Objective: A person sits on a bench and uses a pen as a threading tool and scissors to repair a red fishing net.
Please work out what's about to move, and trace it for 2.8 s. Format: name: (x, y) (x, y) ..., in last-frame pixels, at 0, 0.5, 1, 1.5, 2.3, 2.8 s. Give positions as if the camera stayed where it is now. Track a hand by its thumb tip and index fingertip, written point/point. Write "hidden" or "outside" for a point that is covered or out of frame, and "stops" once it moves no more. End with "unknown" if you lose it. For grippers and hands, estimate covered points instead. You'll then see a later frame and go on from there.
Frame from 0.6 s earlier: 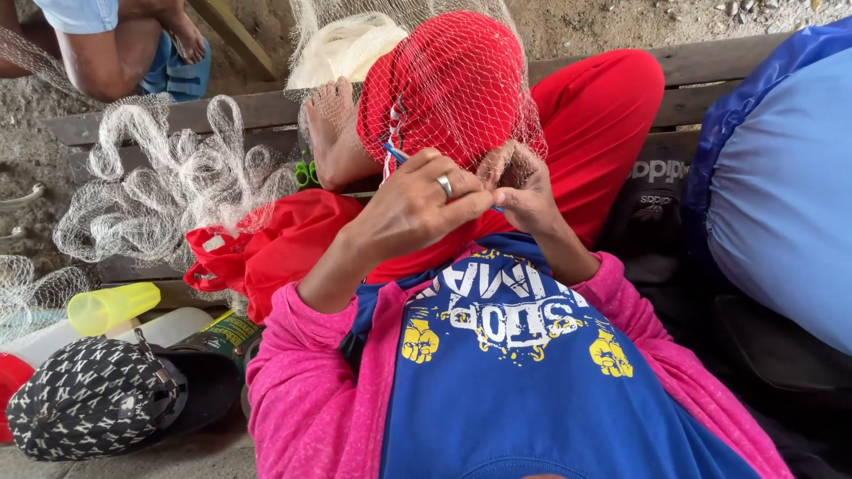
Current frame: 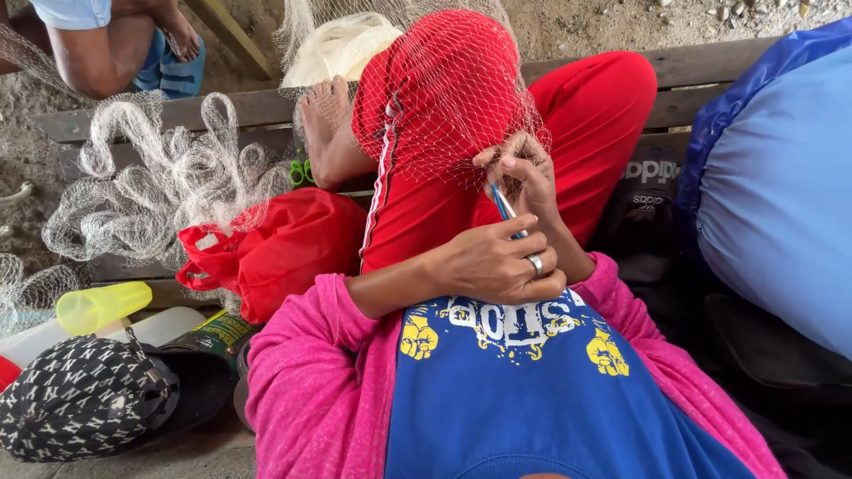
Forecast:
blue pen-like threading tool: (514, 226) (515, 234) (519, 227) (518, 233) (449, 215) (499, 189)
left hand: (555, 280)/(551, 279) (566, 287)/(566, 280) (566, 275)/(571, 270) (558, 278)/(555, 278) (474, 221)/(488, 209) (327, 121)/(327, 122)
right hand: (501, 159)/(506, 161) (495, 159)/(500, 161) (479, 186)/(477, 181) (484, 167)/(486, 171) (511, 161)/(542, 138) (465, 179)/(457, 180)

